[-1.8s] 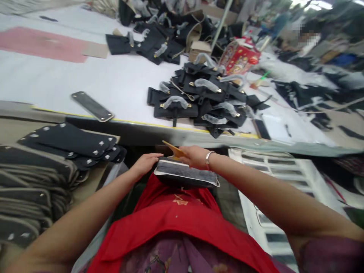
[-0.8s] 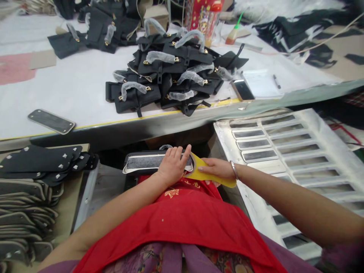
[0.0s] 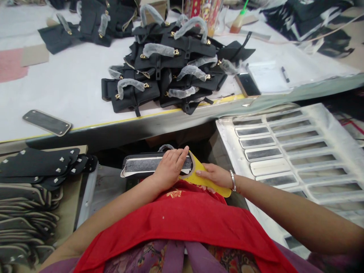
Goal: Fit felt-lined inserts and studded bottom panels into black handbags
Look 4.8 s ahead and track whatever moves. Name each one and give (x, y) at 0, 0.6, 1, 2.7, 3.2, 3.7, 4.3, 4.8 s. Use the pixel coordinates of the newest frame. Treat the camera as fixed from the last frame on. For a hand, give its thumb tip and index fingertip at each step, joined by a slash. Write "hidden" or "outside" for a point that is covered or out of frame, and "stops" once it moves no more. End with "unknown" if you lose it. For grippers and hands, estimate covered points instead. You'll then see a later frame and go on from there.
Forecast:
yellow plastic scraper: (204, 176) (197, 174) (200, 170) (207, 152) (199, 144) (167, 182) (140, 175) (131, 172)
black handbag with felt-lined insert: (156, 165) (158, 165) (159, 165) (150, 167) (151, 156) (154, 155) (150, 148) (153, 144)
left hand: (183, 170)/(188, 148) (194, 161)/(189, 146) (200, 156)/(193, 155) (188, 181)/(188, 155) (181, 161)/(176, 139) (109, 166)/(124, 159) (97, 146)/(121, 142) (104, 150)/(125, 144)
right hand: (195, 172)/(196, 177) (193, 172)/(192, 178) (194, 168)/(194, 177) (198, 147)/(198, 148) (191, 142)/(182, 144) (160, 189)/(166, 192) (132, 179)/(142, 184) (124, 174)/(130, 180)

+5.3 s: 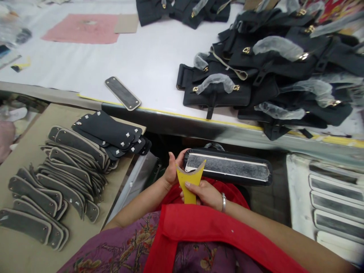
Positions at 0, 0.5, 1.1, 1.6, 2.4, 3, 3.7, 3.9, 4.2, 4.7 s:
yellow plastic scraper: (190, 183) (188, 178) (188, 181) (191, 177) (198, 175) (187, 186) (196, 184) (207, 193) (229, 189) (205, 126)
black handbag with felt-lined insert: (227, 167) (226, 164) (232, 168) (232, 164) (235, 163) (233, 168) (242, 170) (233, 171) (226, 172) (225, 168)
left hand: (170, 151)/(191, 149) (176, 147)/(190, 145) (172, 145)/(193, 146) (176, 145)/(193, 145) (183, 144)/(194, 146) (203, 154)/(203, 141) (213, 150)/(207, 139) (180, 138)/(187, 137) (181, 160)/(184, 152) (183, 164)/(184, 150)
right hand: (185, 183)/(183, 188) (184, 179)/(180, 183) (183, 180)/(180, 185) (187, 177)/(181, 180) (193, 174)/(185, 180) (181, 176)/(178, 180) (191, 175)/(187, 179) (203, 185)/(197, 187) (219, 184)/(213, 180) (193, 124)/(194, 124)

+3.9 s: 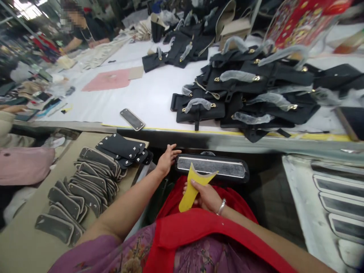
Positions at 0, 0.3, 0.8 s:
yellow plastic scraper: (193, 187) (204, 178) (184, 135)
left hand: (170, 146)/(178, 145) (172, 162)/(175, 157) (174, 166)/(176, 156)
right hand: (189, 180)/(186, 183) (196, 174)/(195, 174) (175, 134)/(178, 135)

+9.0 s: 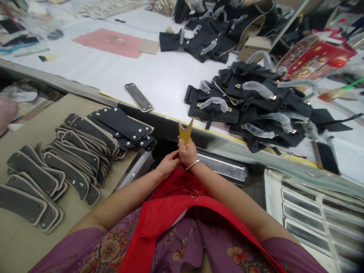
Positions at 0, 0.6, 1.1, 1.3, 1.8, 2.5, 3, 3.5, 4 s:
yellow plastic scraper: (185, 135) (276, 170) (314, 160) (312, 150) (301, 153) (318, 201) (301, 254) (310, 260) (310, 260)
black handbag with felt-lined insert: (217, 167) (210, 165) (206, 165) (206, 165) (205, 165) (206, 165) (207, 167) (214, 166) (215, 175)
left hand: (183, 161)/(184, 154) (197, 169)/(197, 151) (242, 189)/(246, 168) (242, 187)/(246, 169) (244, 186)/(246, 169) (240, 188)/(246, 168) (243, 193)/(248, 173) (223, 184)/(231, 164) (216, 193)/(232, 171)
right hand: (177, 140)/(176, 138) (242, 169)/(246, 164) (275, 148)/(266, 149) (270, 144)/(259, 145) (258, 152)/(253, 150) (289, 192)/(288, 192) (289, 247)/(290, 250) (245, 196)/(252, 169) (241, 207)/(246, 183)

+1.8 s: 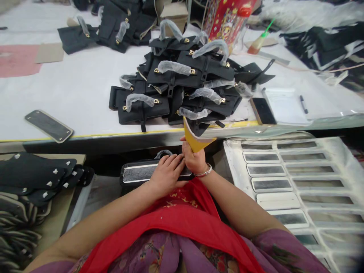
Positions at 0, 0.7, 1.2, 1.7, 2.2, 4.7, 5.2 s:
yellow plastic scraper: (195, 140) (242, 164) (256, 210) (254, 209) stops
black handbag with felt-lined insert: (151, 173) (151, 171) (151, 174) (159, 169) (164, 178) (165, 168) (165, 168)
left hand: (187, 183)/(186, 162) (183, 187)/(183, 162) (185, 191)/(186, 166) (165, 191)/(167, 165) (157, 205)/(169, 173) outside outside
right hand: (181, 144)/(180, 141) (232, 165)/(234, 164) (253, 211)/(257, 211) (187, 195)/(186, 162) (186, 209)/(186, 179) unknown

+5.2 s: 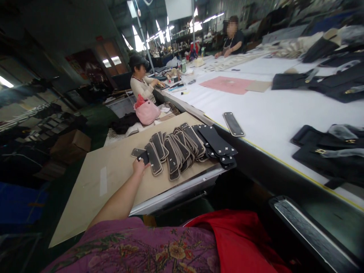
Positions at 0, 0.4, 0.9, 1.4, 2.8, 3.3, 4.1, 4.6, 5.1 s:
black handbag with felt-lined insert: (307, 234) (307, 234) (307, 234) (307, 234) (307, 234) (307, 234) (307, 234) outside (329, 254)
black studded bottom panel: (141, 155) (139, 133) outside outside (363, 271) outside (356, 267) outside outside
left hand: (142, 159)/(142, 157) (146, 144)/(144, 139) (300, 234)/(291, 227) (324, 223)/(307, 215) (326, 226)/(307, 217) (306, 203)/(291, 204) (298, 203)/(284, 202) outside outside

